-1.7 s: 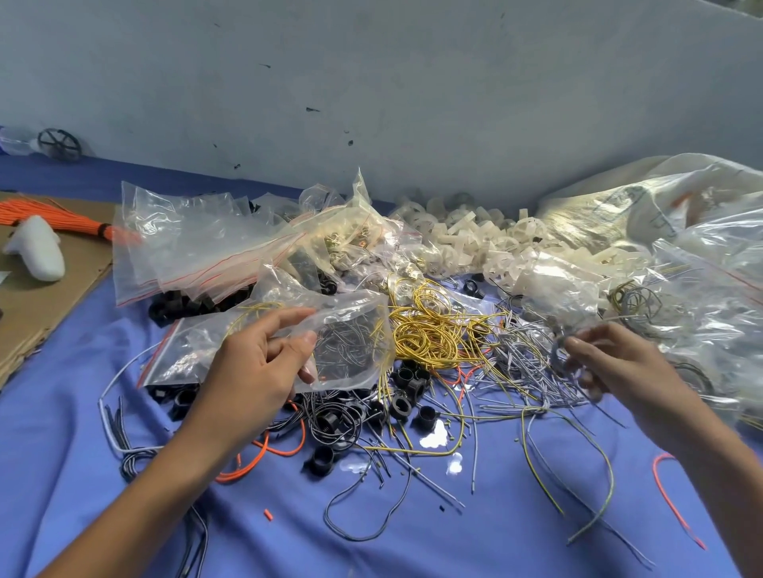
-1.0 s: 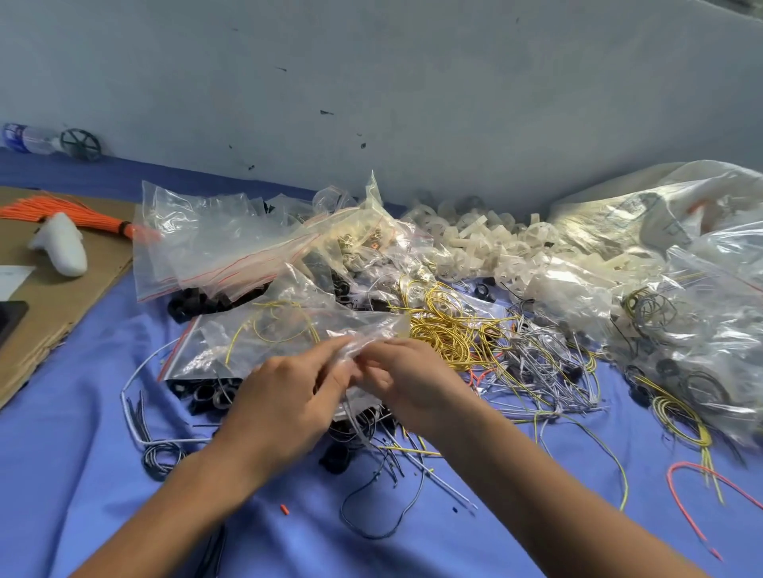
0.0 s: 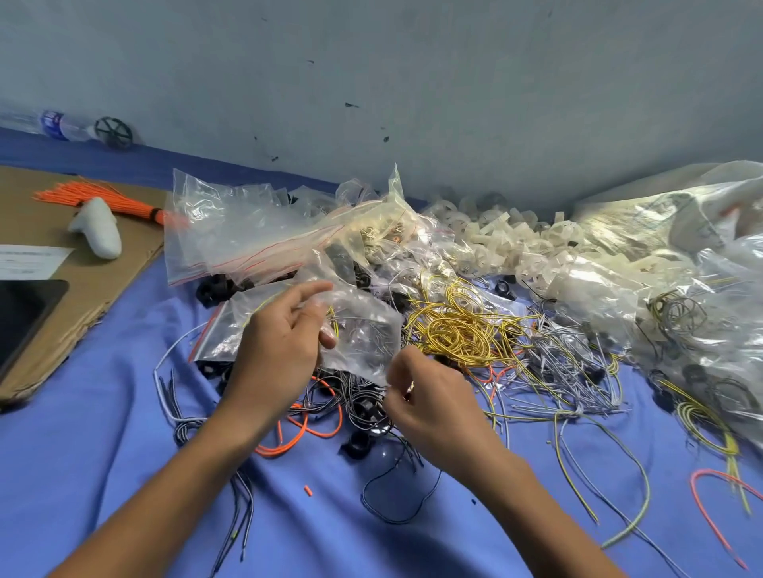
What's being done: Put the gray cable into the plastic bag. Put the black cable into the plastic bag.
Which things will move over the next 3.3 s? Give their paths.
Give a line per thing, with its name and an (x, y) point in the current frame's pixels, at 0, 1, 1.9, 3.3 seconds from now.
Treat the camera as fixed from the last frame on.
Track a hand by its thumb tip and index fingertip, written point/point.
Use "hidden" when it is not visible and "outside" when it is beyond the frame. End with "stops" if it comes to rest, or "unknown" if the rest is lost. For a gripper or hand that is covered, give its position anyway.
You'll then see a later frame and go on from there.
clear zip bag: (328, 328) (329, 315) (309, 318) (326, 315)
black cable coil: (399, 399) (479, 312) hidden hidden
left hand: (321, 298)/(337, 286) (326, 295)/(339, 281) (368, 337)/(379, 307) (304, 287)/(318, 276)
right hand: (386, 391)/(390, 387) (503, 320)/(504, 313) (362, 340)/(356, 355) (390, 419)/(379, 405)

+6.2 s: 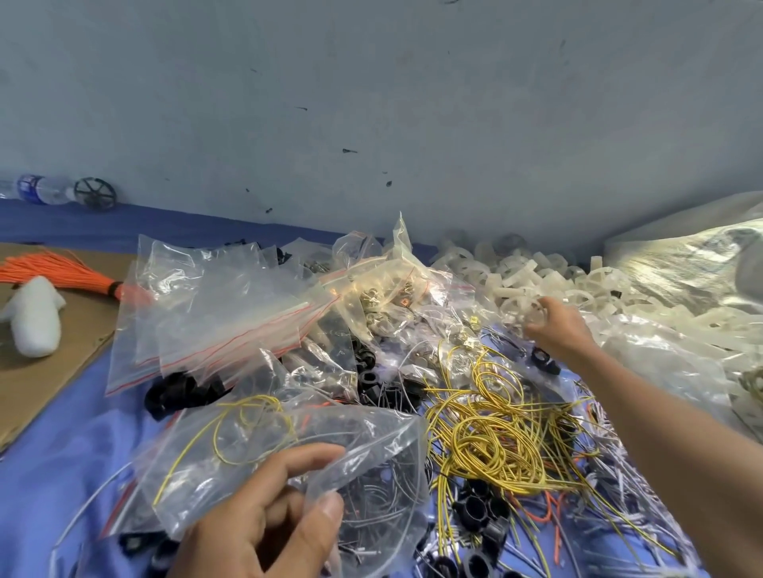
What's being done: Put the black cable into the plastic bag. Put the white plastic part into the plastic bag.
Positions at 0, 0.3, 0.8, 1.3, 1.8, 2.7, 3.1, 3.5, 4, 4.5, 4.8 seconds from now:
clear zip bag: (310, 465) (310, 501) (262, 498) (248, 508) (263, 499) (264, 528) (261, 510) (273, 524) (307, 525) (293, 517) (283, 499)
white plastic wheel part: (525, 310) (575, 303) (395, 573) (385, 572) (367, 513) (257, 506) (194, 502) (206, 513) (230, 520) (222, 504) (213, 484)
left hand: (365, 497)/(360, 466) (341, 525)/(342, 456) (333, 516)/(337, 491) (354, 560)/(374, 488) outside/(399, 528) outside/(445, 544) outside/(427, 506) outside/(436, 513) outside/(423, 498) outside/(417, 497) outside/(418, 501)
right hand: (524, 327)/(536, 303) (566, 330)/(568, 297) outside outside/(385, 561) (405, 545)/(393, 563) unknown

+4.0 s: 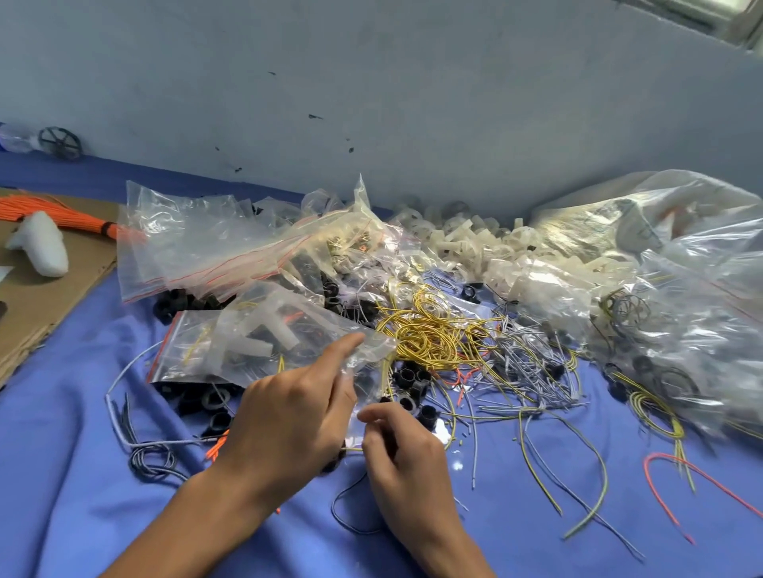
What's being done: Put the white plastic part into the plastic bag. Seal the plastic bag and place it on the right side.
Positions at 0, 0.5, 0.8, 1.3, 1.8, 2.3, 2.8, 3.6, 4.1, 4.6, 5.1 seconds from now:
clear zip bag: (298, 340) (285, 331) (268, 324) (260, 327) (279, 340) (262, 345) (253, 346) (266, 311) (348, 369) (426, 417) (447, 426)
white plastic wheel part: (253, 334) (248, 325) (237, 323) (225, 324) (238, 331) (231, 338) (229, 343) (236, 337) (343, 434) (408, 472) (444, 470)
small bag of metal hardware: hidden hidden (366, 254) (416, 223) (504, 276) (386, 374) (309, 345) hidden hidden hidden hidden
left hand: (354, 378)/(367, 330) (348, 376)/(363, 326) (346, 381)/(364, 332) (338, 364)/(347, 308) (329, 357)/(340, 311) (330, 354)/(342, 306) (347, 378)/(367, 335) (333, 363)/(295, 296) (319, 298)/(305, 270) (380, 345)/(393, 345) (373, 328)/(378, 324)
right hand: (369, 429)/(356, 419) (393, 316)/(388, 307) (357, 278)/(345, 277) (436, 222)/(430, 203) (594, 283)/(578, 279) (413, 387)/(394, 355) (344, 347)/(310, 344) (340, 256)/(313, 241) (451, 256)/(423, 229) (527, 324)/(503, 293) (523, 270)/(521, 247)

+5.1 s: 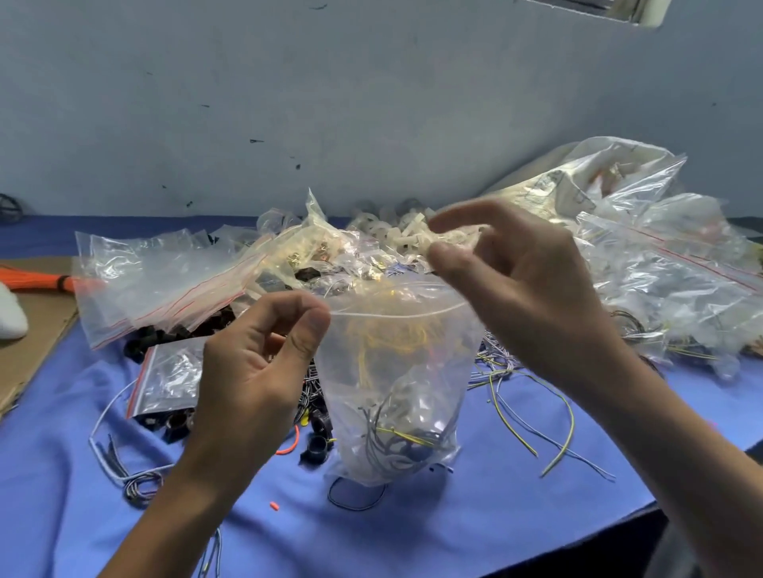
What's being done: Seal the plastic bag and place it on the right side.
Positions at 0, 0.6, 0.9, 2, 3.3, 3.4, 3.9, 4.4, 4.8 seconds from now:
clear zip bag: (393, 381) (397, 399) (395, 392) (397, 388) (580, 276) (610, 290) (579, 292) stops
left hand: (321, 314)/(328, 312) (331, 320)/(337, 314) (328, 317)/(328, 317) (340, 332)/(331, 312) (301, 337)/(302, 330) (317, 339)/(316, 335) (247, 317)/(257, 305) (181, 274)/(185, 281) (163, 289)/(177, 288)
right hand: (434, 241)/(431, 223) (335, 312)/(343, 310) (385, 312)/(384, 312) (421, 415)/(417, 392) (565, 342)/(557, 300) (573, 344)/(588, 299) (541, 359)/(544, 347) (537, 382)/(532, 368) (535, 379)/(534, 365)

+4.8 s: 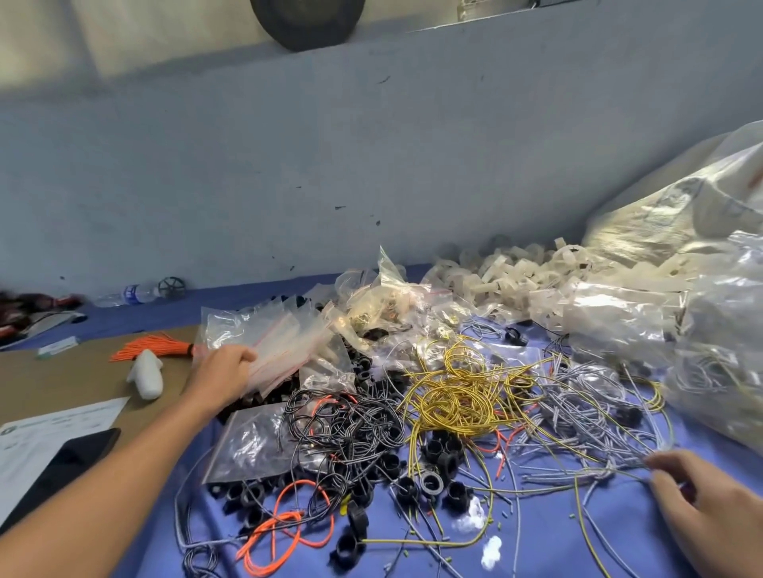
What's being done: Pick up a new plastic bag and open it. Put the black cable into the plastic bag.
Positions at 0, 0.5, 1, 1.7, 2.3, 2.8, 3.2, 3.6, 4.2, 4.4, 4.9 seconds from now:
clear zip bag: (274, 338) (279, 338) (392, 451) (365, 524) (384, 553) outside outside outside outside (351, 513) (296, 452)
left hand: (242, 361)/(255, 357) (258, 348)/(265, 358) (410, 522)/(388, 515) (410, 556)/(374, 562) (388, 556)/(414, 518) (406, 576)/(434, 518) (359, 517)/(383, 471) outside/(449, 539) outside (321, 481)/(349, 437) (329, 503)/(320, 445)
right hand: (655, 487)/(647, 469) (656, 486)/(646, 463) (407, 542)/(388, 493) (401, 550)/(401, 523) (414, 568)/(420, 573) (435, 558)/(416, 524) outside/(396, 562) (402, 572)/(372, 561) unknown

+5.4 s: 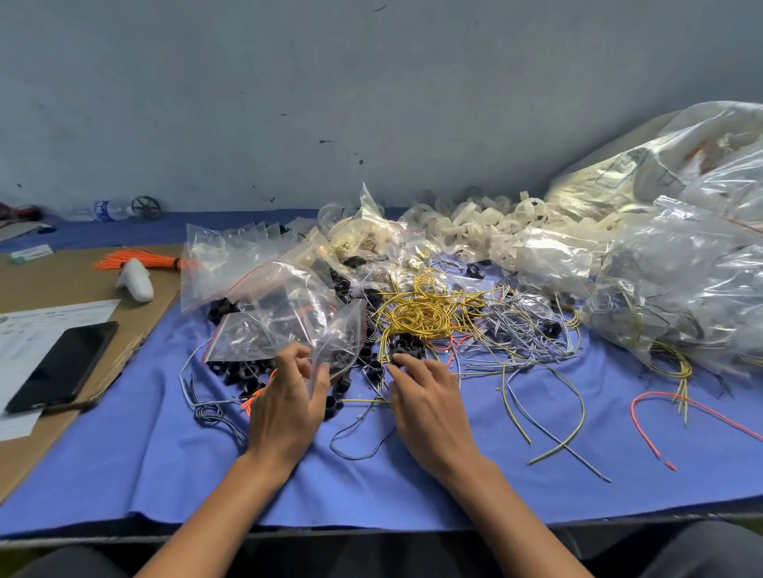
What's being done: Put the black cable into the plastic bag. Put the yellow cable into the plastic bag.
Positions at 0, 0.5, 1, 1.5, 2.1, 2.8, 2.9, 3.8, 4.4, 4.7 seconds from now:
clear zip bag: (304, 319) (293, 315) (293, 317) (298, 322) (278, 309) (278, 309) (278, 309) (308, 322) (311, 329) (318, 342)
yellow cable coil: hidden hidden (434, 307) (451, 269) (399, 371) (377, 373) (378, 376) (399, 402) (390, 393) (365, 348)
left hand: (324, 369)/(303, 352) (313, 367)/(304, 364) (322, 369)/(313, 368) (322, 370)/(314, 366) (360, 336)/(355, 318) (347, 304)/(352, 308) (346, 306)/(348, 312) (344, 381)/(345, 364) (355, 395)/(364, 360) (378, 414)/(403, 376)
right hand: (396, 390)/(391, 371) (332, 365)/(303, 344) (435, 331)/(429, 324) (479, 289)/(470, 286) (436, 363)/(427, 362) (411, 383)/(390, 383) (409, 388)/(391, 389) (417, 401)/(412, 416) (403, 389)/(394, 404) (380, 391)/(359, 386)

